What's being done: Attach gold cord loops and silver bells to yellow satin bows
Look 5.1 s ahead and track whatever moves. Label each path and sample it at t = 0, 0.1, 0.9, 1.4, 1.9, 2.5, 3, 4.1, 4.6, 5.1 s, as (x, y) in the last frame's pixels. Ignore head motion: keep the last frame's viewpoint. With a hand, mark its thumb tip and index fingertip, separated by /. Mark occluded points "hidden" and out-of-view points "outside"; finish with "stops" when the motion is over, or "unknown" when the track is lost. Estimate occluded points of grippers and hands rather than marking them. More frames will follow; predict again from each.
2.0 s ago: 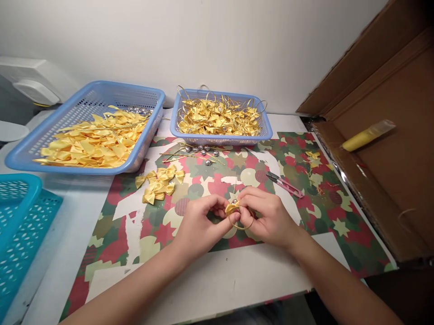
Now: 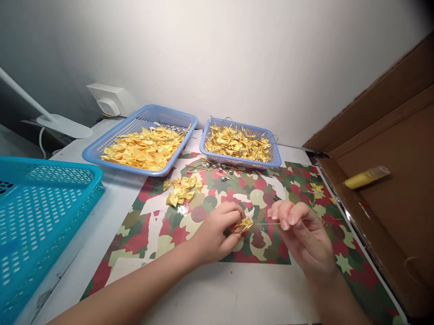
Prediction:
yellow satin bow with gold cord loop and silver bell: (245, 225) (246, 229) (250, 230) (249, 222) (242, 214) (251, 241) (246, 218) (242, 221) (240, 217) (244, 225)
left hand: (239, 229)/(238, 236) (238, 233)/(239, 240) (246, 232)/(239, 237) (249, 222)/(236, 229) (241, 217)/(228, 222) (248, 249)/(240, 247) (246, 223)/(235, 229) (243, 228)/(234, 239) (239, 217)/(228, 224) (244, 226)/(233, 239)
right hand: (296, 220)/(290, 229) (295, 221)/(290, 231) (288, 221)/(283, 231) (283, 227)/(279, 235) (269, 220)/(264, 228) (256, 208)/(253, 216) (265, 219)/(260, 228) (248, 228)/(240, 229) (255, 225)/(254, 239) (258, 234)/(256, 244)

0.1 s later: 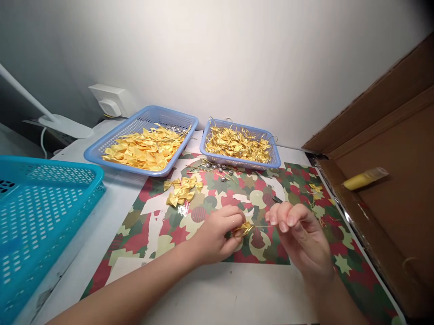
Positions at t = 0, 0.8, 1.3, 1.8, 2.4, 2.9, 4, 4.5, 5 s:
yellow satin bow with gold cord loop and silver bell: (245, 228) (249, 229) (248, 222) (242, 214) (250, 241) (245, 219) (241, 222) (240, 217) (244, 225)
left hand: (238, 233)/(238, 240) (246, 233)/(238, 237) (249, 222)/(236, 229) (240, 217)/(228, 222) (247, 249)/(239, 247) (245, 223)/(234, 229) (243, 228)/(233, 239) (239, 217)/(228, 224) (243, 226)/(233, 239)
right hand: (294, 221)/(288, 231) (287, 221)/(282, 230) (281, 227)/(278, 234) (268, 220)/(263, 228) (256, 209)/(253, 216) (265, 219)/(259, 228) (247, 228)/(239, 229) (254, 225)/(254, 239) (258, 234)/(256, 244)

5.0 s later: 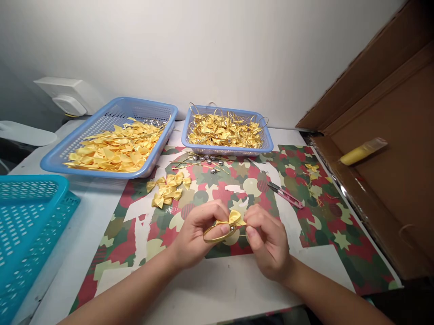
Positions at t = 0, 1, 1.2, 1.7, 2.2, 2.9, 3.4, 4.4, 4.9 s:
left hand: (232, 223)/(223, 238) (233, 227)/(224, 239) (234, 226)/(226, 238) (230, 219)/(221, 227) (228, 219)/(222, 224) (231, 223)/(225, 228) (234, 221)/(226, 225) (233, 220)/(230, 227) (233, 216)/(227, 224)
right hand: (250, 227)/(249, 239) (248, 229)/(244, 240) (243, 227)/(237, 235) (239, 219)/(234, 222) (237, 213)/(235, 220) (235, 216)/(235, 223) (236, 214)/(233, 219) (238, 214)/(239, 222) (242, 215)/(239, 221)

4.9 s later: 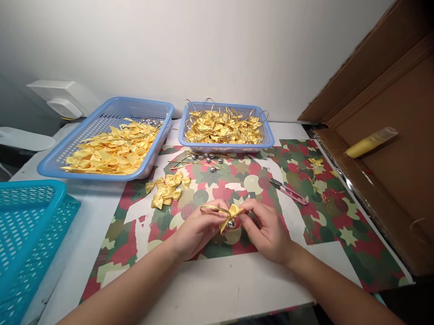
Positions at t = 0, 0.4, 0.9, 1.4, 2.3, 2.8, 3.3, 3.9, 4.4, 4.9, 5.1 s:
left hand: (232, 217)/(227, 225) (231, 215)/(224, 224) (228, 213)/(221, 221) (229, 212)/(220, 219) (229, 209)/(222, 221) (230, 207)/(222, 221) (229, 218)/(228, 229) (229, 213)/(226, 225) (230, 207)/(228, 217) (233, 206)/(224, 218) (233, 205)/(222, 219)
right hand: (242, 214)/(240, 221) (245, 214)/(244, 223) (247, 213)/(245, 222) (247, 212)/(245, 222) (240, 212)/(237, 216) (241, 216)/(237, 218) (240, 214)/(235, 218) (242, 212)/(239, 221) (270, 192)/(266, 196) (293, 190)/(291, 193) (292, 192)/(290, 196)

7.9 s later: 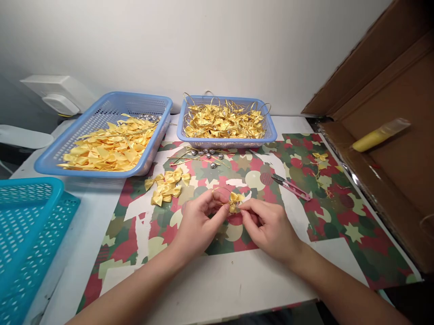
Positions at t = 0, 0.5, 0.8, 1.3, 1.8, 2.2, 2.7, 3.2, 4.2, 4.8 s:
left hand: (230, 204)/(228, 207) (231, 205)/(228, 209) (230, 204)/(226, 208) (230, 203)/(224, 206) (229, 203)/(224, 207) (230, 204)/(224, 207) (230, 205)/(223, 207) (230, 204)/(224, 204) (230, 204)/(221, 208) (230, 202)/(216, 208)
right hand: (246, 212)/(239, 217) (246, 211)/(241, 219) (245, 211)/(241, 219) (242, 211)/(241, 218) (245, 211)/(242, 220) (245, 211)/(243, 221) (244, 212)/(243, 221) (239, 210)/(240, 216) (240, 210)/(239, 217) (234, 208)/(235, 213)

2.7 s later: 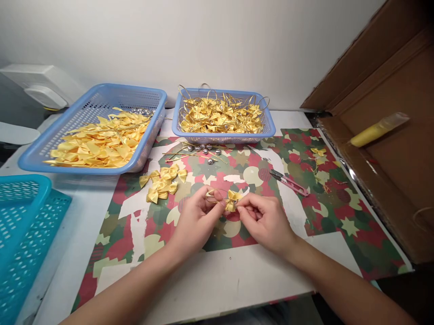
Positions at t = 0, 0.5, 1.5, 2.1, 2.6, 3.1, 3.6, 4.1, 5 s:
right hand: (242, 209)/(240, 217) (237, 206)/(238, 212) (238, 206)/(237, 213) (231, 204)/(232, 210) (231, 202)/(230, 206) (233, 202)/(231, 207) (233, 202)/(234, 208) (235, 202)/(236, 210) (236, 207)/(235, 214)

